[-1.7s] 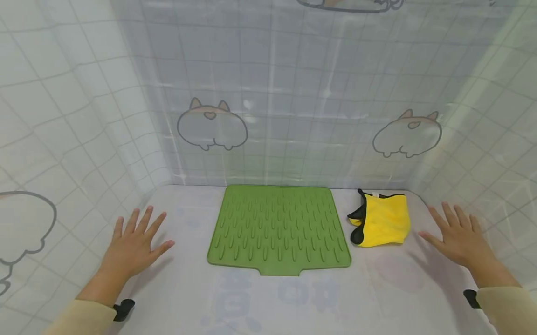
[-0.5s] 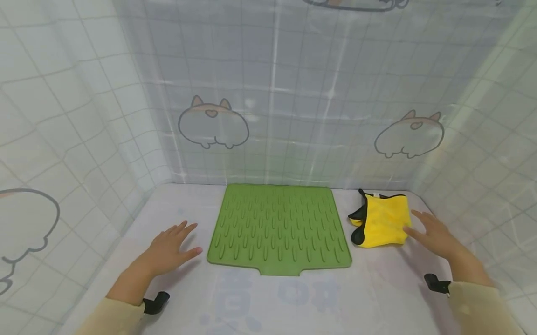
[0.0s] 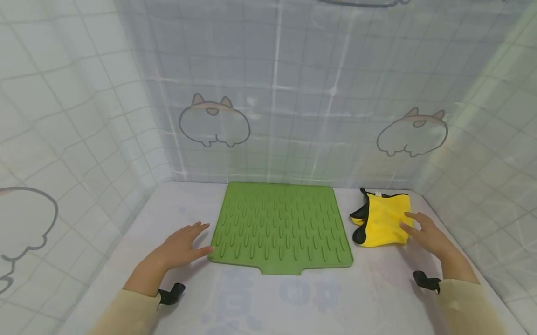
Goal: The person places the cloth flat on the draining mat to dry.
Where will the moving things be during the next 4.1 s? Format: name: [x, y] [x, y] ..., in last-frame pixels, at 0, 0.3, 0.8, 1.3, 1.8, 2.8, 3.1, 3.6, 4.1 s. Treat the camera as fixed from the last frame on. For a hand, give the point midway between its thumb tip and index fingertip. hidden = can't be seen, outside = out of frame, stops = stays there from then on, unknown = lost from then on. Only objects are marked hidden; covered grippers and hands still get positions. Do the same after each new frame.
yellow cloth with black trim: [384, 219] [384, 219] [384, 219] [384, 219] [384, 219] [378, 211] [371, 208] [349, 202] [321, 203]
right hand: [399, 221] [400, 219] [401, 221] [399, 224] [397, 216] [393, 195] [387, 190] [364, 184] [331, 184]

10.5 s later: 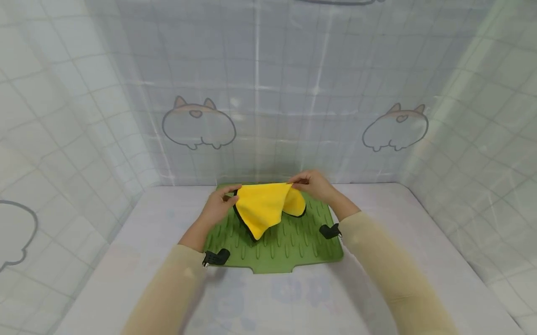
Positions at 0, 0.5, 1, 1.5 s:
left hand: [231, 192] [224, 203] [232, 210] [230, 200]
right hand: [283, 186] [294, 194] [291, 213] [300, 186]

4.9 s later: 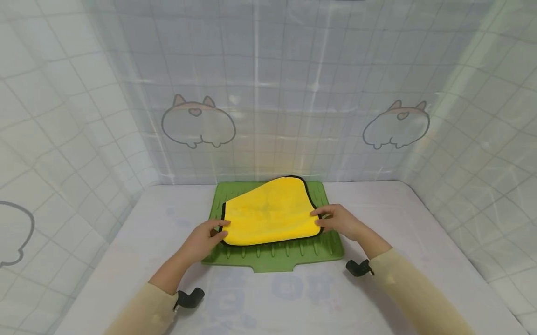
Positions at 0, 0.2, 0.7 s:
left hand: [221, 230] [223, 234] [225, 242]
right hand: [306, 220] [307, 224] [309, 237]

